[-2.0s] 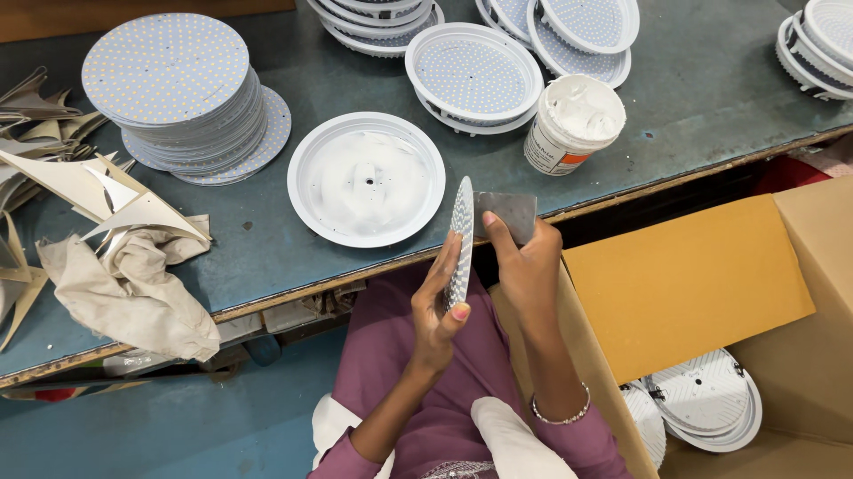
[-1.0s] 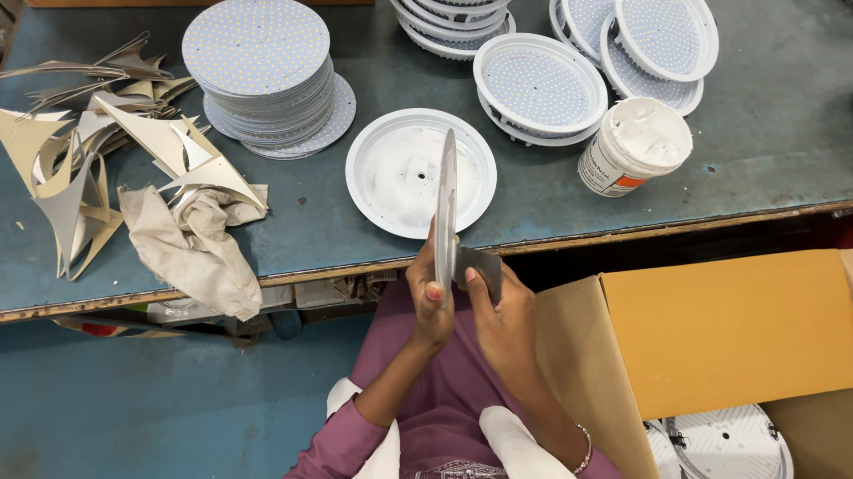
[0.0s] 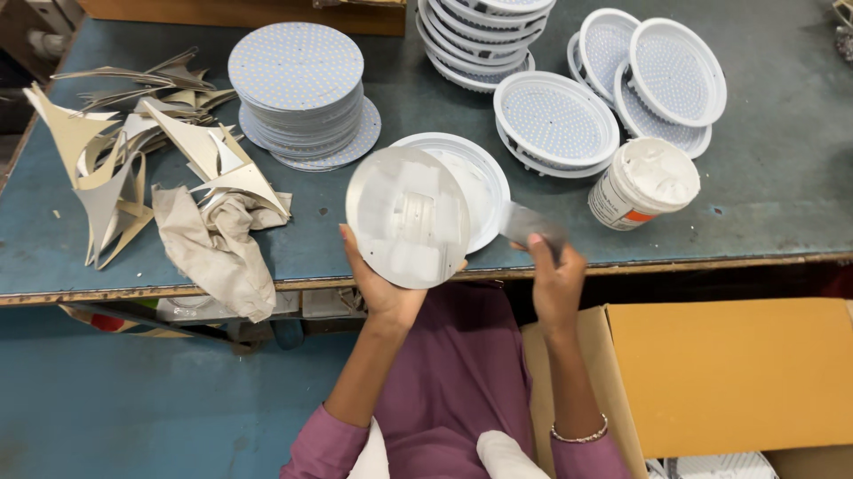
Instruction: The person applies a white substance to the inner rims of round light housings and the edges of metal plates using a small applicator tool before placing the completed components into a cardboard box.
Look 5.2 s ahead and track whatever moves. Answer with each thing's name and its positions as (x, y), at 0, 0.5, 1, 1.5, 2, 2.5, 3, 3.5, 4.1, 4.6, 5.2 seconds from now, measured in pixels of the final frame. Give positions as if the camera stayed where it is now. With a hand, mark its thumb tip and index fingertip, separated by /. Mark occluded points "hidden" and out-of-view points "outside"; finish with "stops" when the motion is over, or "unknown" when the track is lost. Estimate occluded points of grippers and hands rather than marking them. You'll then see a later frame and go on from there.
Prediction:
round metal LED plate: (408, 217) (427, 229) (446, 243) (458, 247) (431, 235) (429, 164) (433, 189) (439, 194) (436, 189) (539, 114) (547, 104)
white round light housing: (446, 190) (446, 190) (446, 190) (446, 190) (446, 190) (446, 190) (446, 190) (446, 190) (438, 187) (542, 111) (551, 102)
flat metal scraper: (532, 229) (446, 245) (454, 231) (458, 280) (450, 310) (540, 194) (543, 193) (554, 199) (556, 202) (557, 204) (546, 203)
left hand: (341, 230)/(388, 195) (368, 237)/(414, 209) (389, 243)/(436, 214) (393, 239)/(443, 220) (364, 228)/(402, 194) (435, 211)/(423, 169) (461, 244)/(456, 197) (467, 253)/(450, 199) (418, 243)/(400, 232) (516, 154)/(496, 134) (546, 146)/(525, 129)
right hand: (534, 235)/(523, 234) (467, 254)/(454, 237) (474, 228)/(457, 208) (474, 305)/(449, 268) (477, 322)/(457, 288) (544, 197)/(537, 186) (550, 198)/(541, 192) (559, 203)/(552, 200) (564, 205)/(552, 204) (565, 207)/(554, 207) (554, 206)/(546, 204)

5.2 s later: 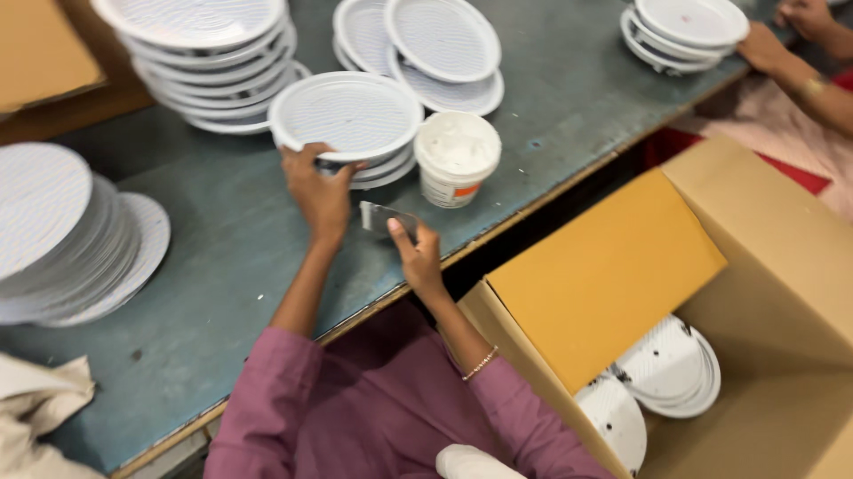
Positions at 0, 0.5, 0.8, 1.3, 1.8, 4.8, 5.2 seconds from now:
flat metal scraper: (386, 221) (391, 220) (383, 222) (381, 218) (381, 221) hidden (111, 390)
white round light housing: (662, 357) (662, 357) (662, 357) (662, 357) (662, 357) (710, 345) (720, 335)
left hand: (362, 164)/(331, 155) (329, 214)/(293, 190) (255, 303)/(245, 291) (258, 305)/(252, 292) (217, 314)/(202, 301) (182, 374)/(186, 377) (126, 417)/(139, 409)
right hand: (393, 222)/(389, 219) (397, 219)/(390, 217) (390, 221)/(385, 219) (386, 217)/(381, 215) (384, 220)/(382, 219) (735, 342)/(756, 348) (756, 386)/(760, 364)

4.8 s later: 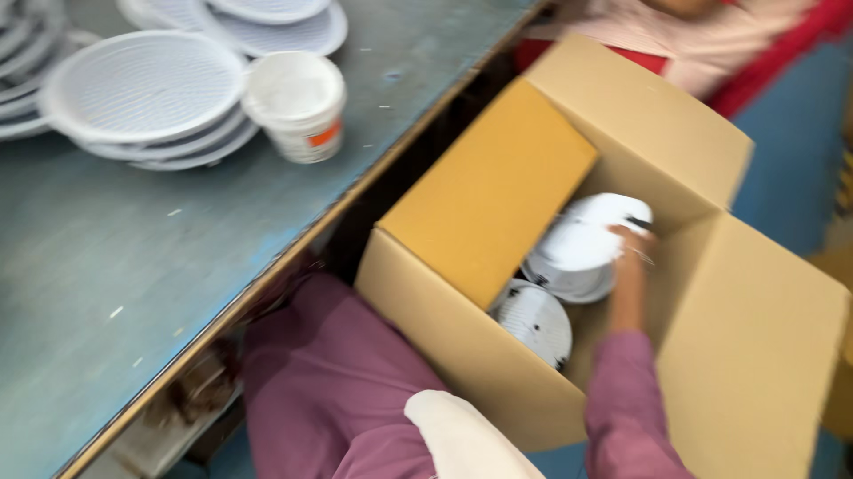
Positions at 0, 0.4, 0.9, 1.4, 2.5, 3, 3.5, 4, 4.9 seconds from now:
flat metal scraper: hidden outside outside (44, 336) (299, 83) (332, 93) (310, 80) (319, 79) (147, 191)
white round light housing: (590, 234) (575, 215) (121, 327) (103, 328) (106, 324) (112, 326) (115, 325) (114, 327) (96, 315)
left hand: (21, 450)/(30, 451) outside outside (49, 358)/(65, 357) (42, 363)/(16, 340) (44, 366)/(29, 340) (45, 365)/(30, 342) (45, 369)/(28, 344) outside
right hand: (608, 225)/(625, 225) (604, 252)/(604, 233) (234, 314)/(223, 322) (106, 377)/(89, 334) (301, 77)/(289, 69) (325, 92)/(319, 92) (302, 93)/(304, 83) (302, 83)/(311, 71) (170, 190)/(143, 172)

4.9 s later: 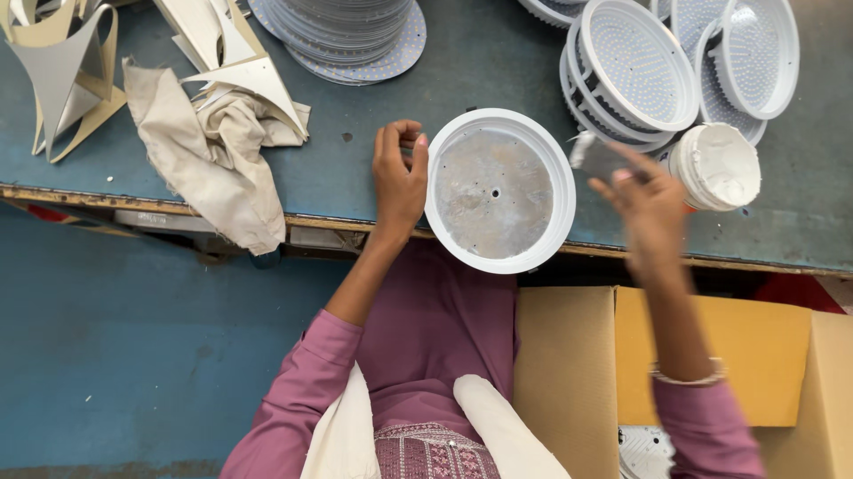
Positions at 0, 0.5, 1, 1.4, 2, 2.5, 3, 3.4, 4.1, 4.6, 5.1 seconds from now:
flat metal scraper: (598, 157) (524, 183) (556, 186) (549, 147) (463, 163) (502, 255) (537, 202) (493, 249) (467, 211) (520, 174) (523, 222)
left hand: (422, 140)/(418, 131) (438, 153)/(430, 163) (437, 147)/(428, 160) (432, 146)/(432, 159) (432, 149)/(431, 158) (432, 149)/(432, 160) (430, 149)/(429, 163) stops
right hand: (617, 173)/(612, 146) (527, 222)/(514, 195) (569, 187)/(571, 195) (543, 135)/(554, 158) (461, 173)/(466, 164) (528, 264)/(486, 250) (551, 209)/(537, 197) (491, 257)/(496, 253) (482, 219)/(458, 197) (540, 167)/(523, 152) (525, 229)/(509, 213)

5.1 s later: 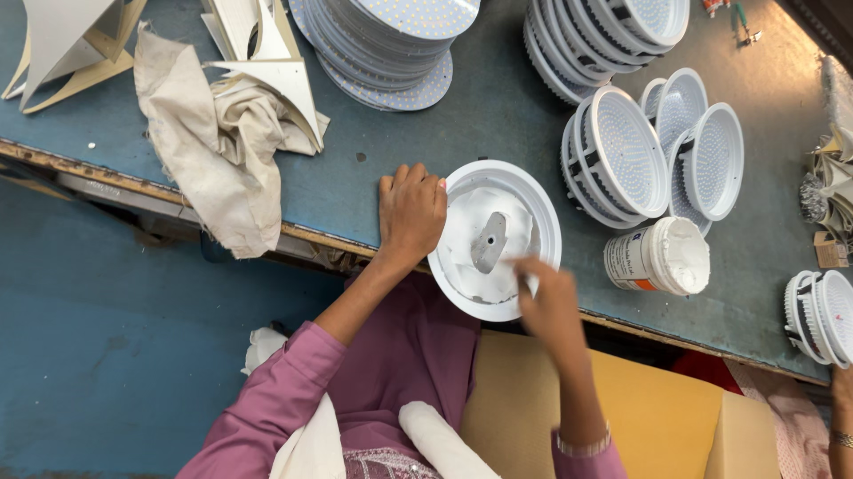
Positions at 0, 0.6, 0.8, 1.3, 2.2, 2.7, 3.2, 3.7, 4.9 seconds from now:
flat metal scraper: (520, 270) (529, 290) (556, 240) (512, 283) (523, 282) (481, 237) (516, 224) (529, 188) (459, 209)
right hand: (520, 277)/(509, 259) (529, 297)/(511, 278) (556, 248)/(555, 233) (514, 296)/(512, 285) (522, 288)/(525, 290) (476, 240)/(483, 247) (515, 235)/(516, 227) (521, 194)/(527, 207) (471, 227)/(454, 207)

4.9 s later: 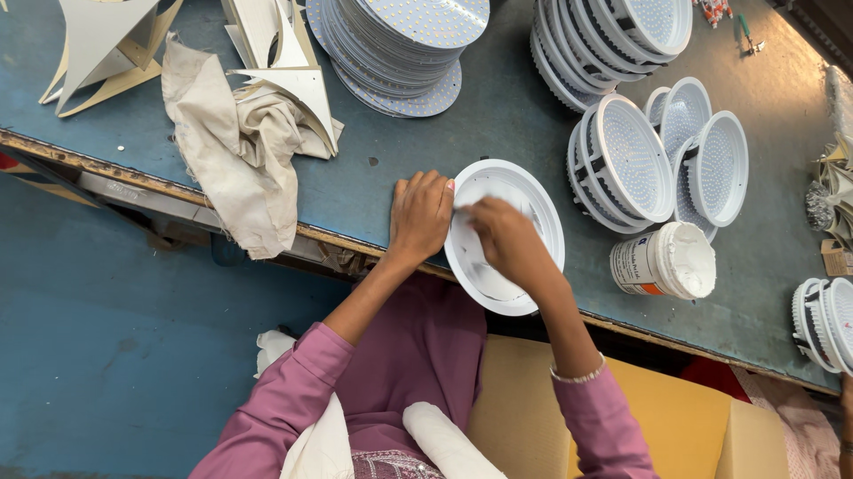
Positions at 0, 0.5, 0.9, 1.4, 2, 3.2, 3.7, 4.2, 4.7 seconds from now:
flat metal scraper: (467, 214) (548, 266) (528, 226) (532, 211) (514, 232) (506, 292) (526, 281) (481, 205) (499, 295)
right hand: (479, 231)/(462, 212) (552, 273)/(538, 254) (530, 248)/(527, 236) (542, 214)/(540, 206) (519, 242)/(515, 231) (515, 304)/(498, 282) (527, 289)/(532, 288) (482, 210)/(488, 209) (537, 308)/(507, 286)

